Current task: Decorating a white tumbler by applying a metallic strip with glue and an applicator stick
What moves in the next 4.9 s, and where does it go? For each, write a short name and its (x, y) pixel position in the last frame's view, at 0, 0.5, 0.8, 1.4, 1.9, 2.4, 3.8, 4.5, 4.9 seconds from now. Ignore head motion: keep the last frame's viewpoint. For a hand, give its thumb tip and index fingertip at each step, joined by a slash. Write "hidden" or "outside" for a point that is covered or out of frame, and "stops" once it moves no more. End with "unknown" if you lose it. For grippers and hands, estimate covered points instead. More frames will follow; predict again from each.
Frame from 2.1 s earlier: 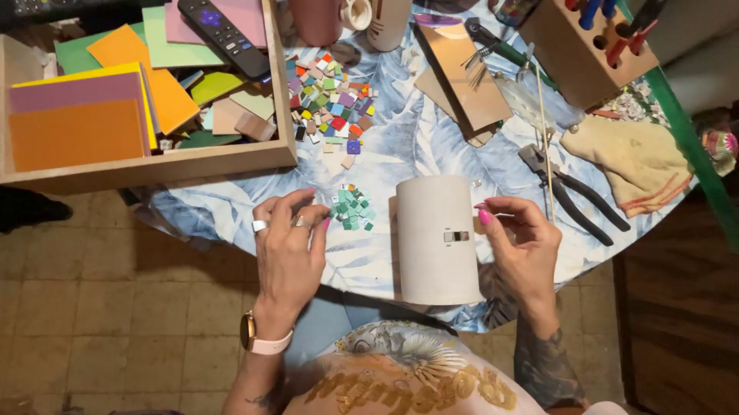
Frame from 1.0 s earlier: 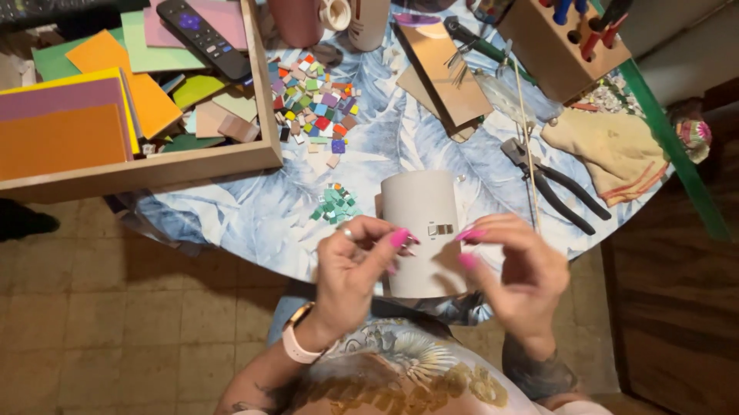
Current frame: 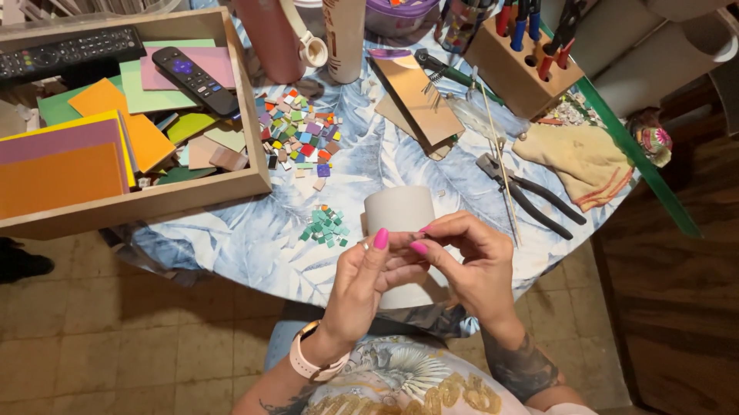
left hand: (382, 239)/(418, 238) (417, 272)/(409, 235) (423, 252)/(427, 232) (413, 239)/(414, 220) (402, 231)/(406, 214) (405, 232)/(406, 214) (363, 235)/(360, 220) (385, 219)/(388, 205) (333, 220)/(322, 195)
right hand: (416, 245)/(427, 235) (432, 232)/(448, 211) (414, 249)/(442, 215) (412, 237)/(427, 210) (416, 229)/(426, 209) (415, 225)/(427, 207) (337, 122)/(341, 114) (397, 219)/(389, 188) (446, 210)/(447, 192)

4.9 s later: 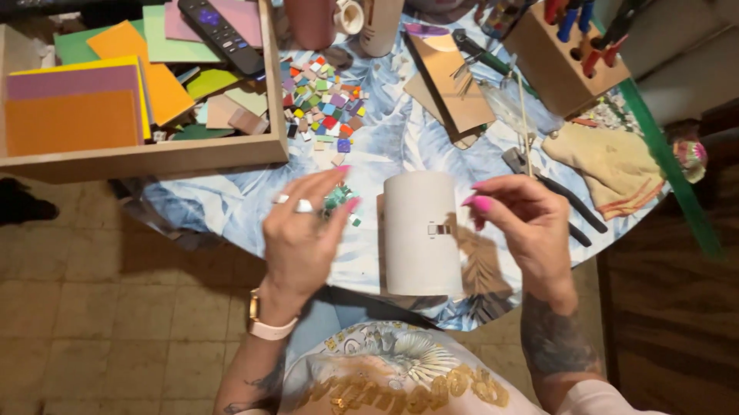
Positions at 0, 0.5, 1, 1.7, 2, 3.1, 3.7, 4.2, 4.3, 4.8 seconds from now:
white tumbler: (421, 234) (421, 234) (421, 234) (421, 234) (421, 234) (421, 234) (428, 233) (405, 233) stops
small metallic mirror tile: hidden (467, 211) (473, 202) (419, 203) (419, 207) (433, 209) (471, 219) (447, 217) (447, 210) hidden
left hand: (356, 199)/(348, 171) (312, 218)/(308, 209) (309, 199)/(309, 200) (418, 202)/(425, 205) (412, 202)/(422, 208) (426, 202)/(436, 203) (447, 309)/(443, 180) (409, 308)/(387, 172) (409, 306)/(389, 171) (402, 309)/(395, 178)
right hand: (474, 202)/(477, 184) (469, 217)/(475, 200) (484, 204)/(481, 190) (415, 213)/(417, 189) (422, 214)/(422, 198) (442, 209)/(445, 198) (483, 223)/(477, 212) (451, 220)/(459, 210) (452, 211)/(457, 201) (442, 209)/(442, 201)

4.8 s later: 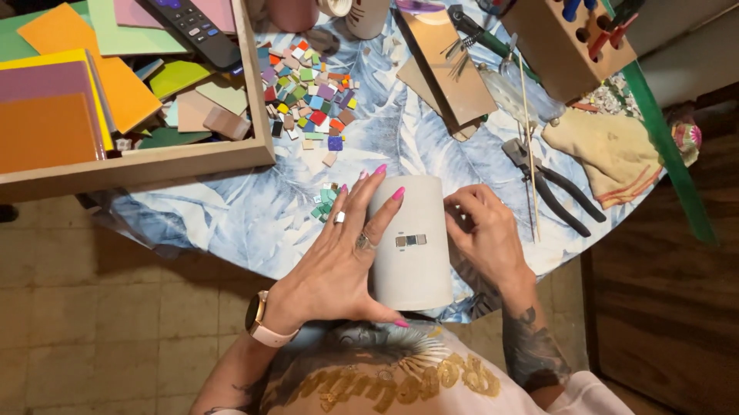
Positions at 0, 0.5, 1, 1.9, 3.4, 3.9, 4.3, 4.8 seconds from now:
white glue bottle with brown nozzle: (367, 16) (367, 16) outside (653, 211) (607, 240) (605, 241) (607, 247) (609, 251)
left hand: (413, 330)/(402, 195) (405, 334)/(395, 204) (408, 341)/(394, 211) (408, 327)/(386, 202) (399, 325)/(378, 195) stops
right hand: (445, 213)/(445, 204) (470, 10)/(411, 36) outside (552, 264)/(592, 176) (508, 283)/(540, 199) (508, 281)/(547, 199) (524, 281)/(511, 204) (515, 282)/(535, 212)

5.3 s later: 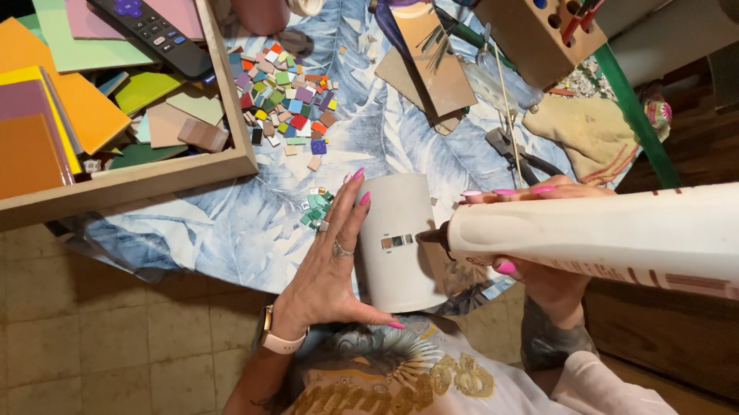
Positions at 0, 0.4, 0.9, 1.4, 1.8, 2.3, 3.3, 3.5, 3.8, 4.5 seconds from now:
white glue bottle with brown nozzle: (606, 237) (605, 238) (603, 239) (602, 235) (602, 239) (601, 241) (610, 238) (613, 234) (614, 229) (441, 56)
right hand: (533, 269)/(528, 199) (522, 269)/(527, 199) (522, 264)/(533, 198) (498, 264)/(531, 202) (516, 264)/(534, 203) (506, 269)/(535, 205) (519, 257)/(552, 201) (521, 252)/(562, 201) (521, 248)/(555, 198) (434, 60)/(429, 41)

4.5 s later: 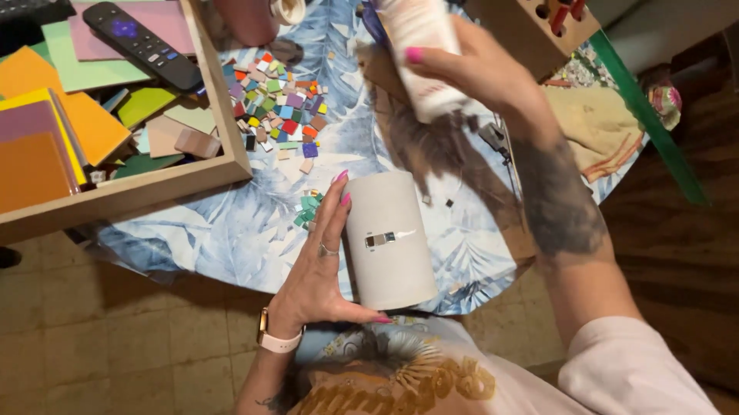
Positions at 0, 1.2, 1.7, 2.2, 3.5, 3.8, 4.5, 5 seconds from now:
white tumbler: (388, 240) (392, 238) (393, 239) (394, 238) (399, 235) (401, 234) (403, 235) (407, 235)
white glue bottle with brown nozzle: (420, 52) (381, 54) stops
long wooden applicator stick: (502, 122) (502, 122) (494, 205) (480, 336) (479, 334) (484, 336) (489, 338) (494, 340)
left hand: (393, 321)/(350, 200) (393, 320)/(354, 198) (394, 322)/(354, 199) (398, 320)/(360, 197) (400, 318)/(367, 197) stops
right hand: (410, 56)/(409, 38) (428, 205)/(429, 197) (544, 175)/(542, 188) (444, 288)/(449, 285) (445, 292)/(443, 288) (450, 291)/(451, 286) (452, 287)/(454, 283) (455, 286)/(460, 284)

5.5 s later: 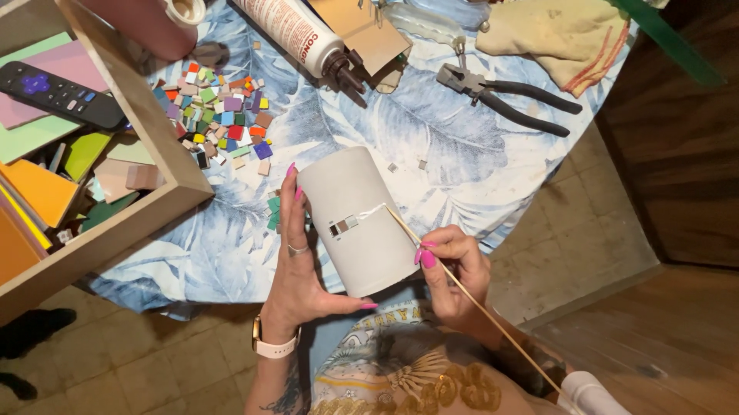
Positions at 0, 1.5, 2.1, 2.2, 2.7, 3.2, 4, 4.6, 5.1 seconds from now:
long wooden applicator stick: (476, 303) (477, 308) (460, 317) (461, 317) (470, 320) (472, 321) (480, 315) (488, 314) (489, 312)
right hand: (425, 256)/(432, 256) (431, 257)/(427, 255) (414, 275)/(405, 269) (413, 273)/(405, 267) (421, 271)/(411, 263) (421, 268)/(414, 262) (430, 262)/(423, 253) (436, 255)/(427, 250) (437, 256)/(428, 252)

